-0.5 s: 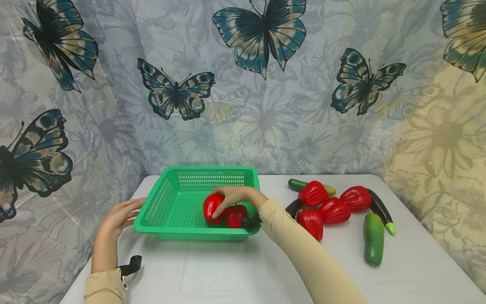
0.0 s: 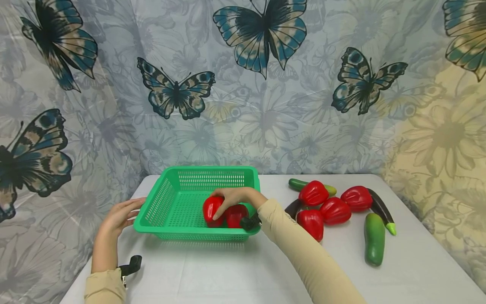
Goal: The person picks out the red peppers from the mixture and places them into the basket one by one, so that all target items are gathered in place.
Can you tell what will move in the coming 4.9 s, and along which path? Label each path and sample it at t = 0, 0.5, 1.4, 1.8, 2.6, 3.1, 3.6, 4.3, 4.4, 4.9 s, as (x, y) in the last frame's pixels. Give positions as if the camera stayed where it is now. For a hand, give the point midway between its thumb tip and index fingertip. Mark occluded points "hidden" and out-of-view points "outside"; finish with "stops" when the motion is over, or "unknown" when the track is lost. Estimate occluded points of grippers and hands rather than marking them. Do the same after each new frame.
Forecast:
right hand: (217, 209) (217, 210) (217, 213) (218, 214) (217, 212) (217, 208) (215, 204) (219, 197) (222, 195) (237, 189)

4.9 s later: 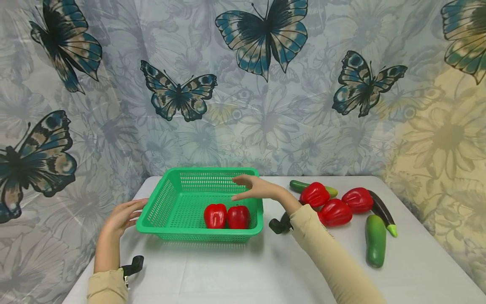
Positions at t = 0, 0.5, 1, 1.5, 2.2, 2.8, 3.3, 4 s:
right hand: (239, 190) (256, 184) (272, 180) (295, 178) (325, 176) (353, 179) (367, 186) (369, 193)

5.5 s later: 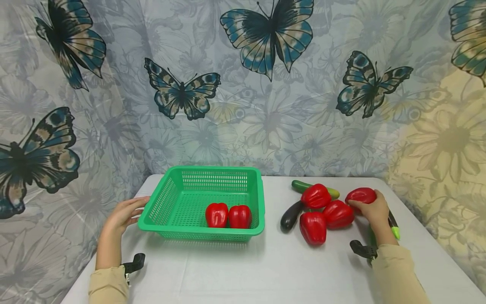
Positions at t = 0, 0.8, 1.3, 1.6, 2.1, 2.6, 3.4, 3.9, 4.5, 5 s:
red bell pepper: (361, 198) (355, 184) (339, 176) (328, 174) (309, 170) (289, 167) (257, 170) (241, 170) (224, 173) (215, 177)
right hand: (374, 195) (368, 180) (351, 172) (339, 170) (320, 167) (299, 164) (263, 167) (246, 166) (229, 169) (219, 174)

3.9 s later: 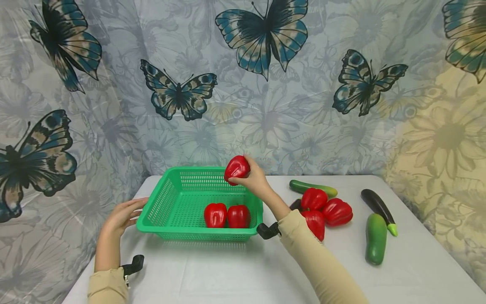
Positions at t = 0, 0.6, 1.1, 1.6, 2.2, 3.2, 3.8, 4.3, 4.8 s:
red bell pepper: (238, 170) (221, 173) (212, 177) (205, 184) (196, 195) (190, 211) (190, 214) (192, 217) (192, 217)
right hand: (244, 166) (226, 169) (217, 174) (209, 180) (200, 191) (192, 209) (196, 213) (200, 215) (197, 202)

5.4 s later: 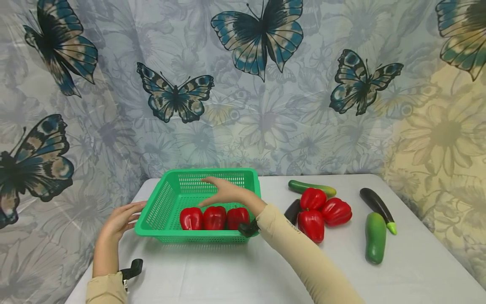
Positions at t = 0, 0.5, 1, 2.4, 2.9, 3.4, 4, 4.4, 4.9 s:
red bell pepper: (336, 212) (336, 212) (336, 212) (336, 212) (336, 212) (337, 210) (340, 200) (334, 192) (313, 180)
right hand: (206, 193) (236, 180) (271, 176) (339, 197) (343, 207) (345, 209) (349, 197) (344, 188) (323, 176)

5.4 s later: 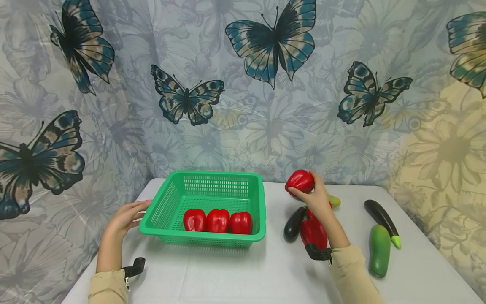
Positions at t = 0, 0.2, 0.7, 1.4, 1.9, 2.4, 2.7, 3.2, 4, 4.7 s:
red bell pepper: (300, 182) (292, 180) (276, 177) (256, 171) (246, 174) (238, 180) (237, 187) (238, 194) (238, 199) (238, 200)
right hand: (310, 179) (302, 177) (282, 174) (262, 168) (252, 169) (244, 176) (243, 182) (241, 190) (242, 197) (243, 200)

